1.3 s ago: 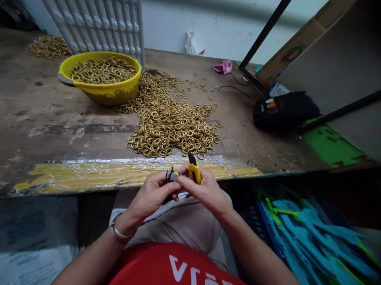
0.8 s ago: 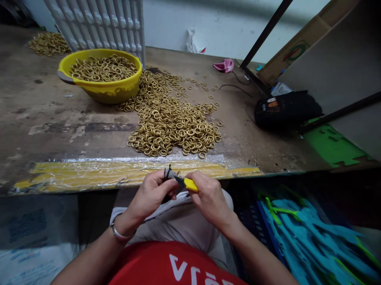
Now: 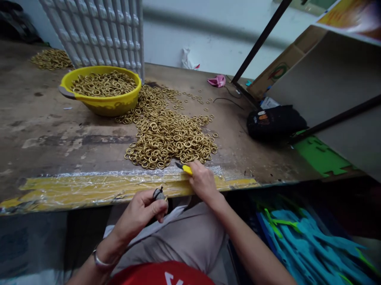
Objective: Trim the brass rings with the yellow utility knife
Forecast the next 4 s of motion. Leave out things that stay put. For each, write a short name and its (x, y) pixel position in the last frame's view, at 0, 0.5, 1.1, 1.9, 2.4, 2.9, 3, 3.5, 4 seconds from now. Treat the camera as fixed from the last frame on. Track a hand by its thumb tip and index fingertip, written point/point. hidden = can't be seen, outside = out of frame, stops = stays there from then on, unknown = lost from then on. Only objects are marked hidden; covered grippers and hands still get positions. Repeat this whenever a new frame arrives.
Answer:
yellow utility knife: (186, 169) (192, 164) (192, 171) (189, 194) (200, 175) (169, 173) (177, 171) (183, 186) (190, 199)
brass ring: hidden (181, 165) (180, 178) (180, 190) (173, 210) (147, 198) (146, 198) hidden hidden
left hand: (168, 203)/(164, 214) (165, 175)/(165, 181) (182, 177)/(180, 181) (183, 190)/(180, 196) (173, 208)/(170, 215) (146, 198)/(144, 201) (145, 199)/(148, 197) (169, 197)/(168, 201) (177, 204)/(173, 208)
right hand: (193, 171)/(188, 169) (185, 164)/(188, 172) (182, 172)/(184, 180) (194, 194)/(186, 192) (204, 181)/(199, 181) (176, 174)/(173, 176) (173, 175)/(174, 180) (170, 194)/(176, 199) (184, 200)/(180, 201)

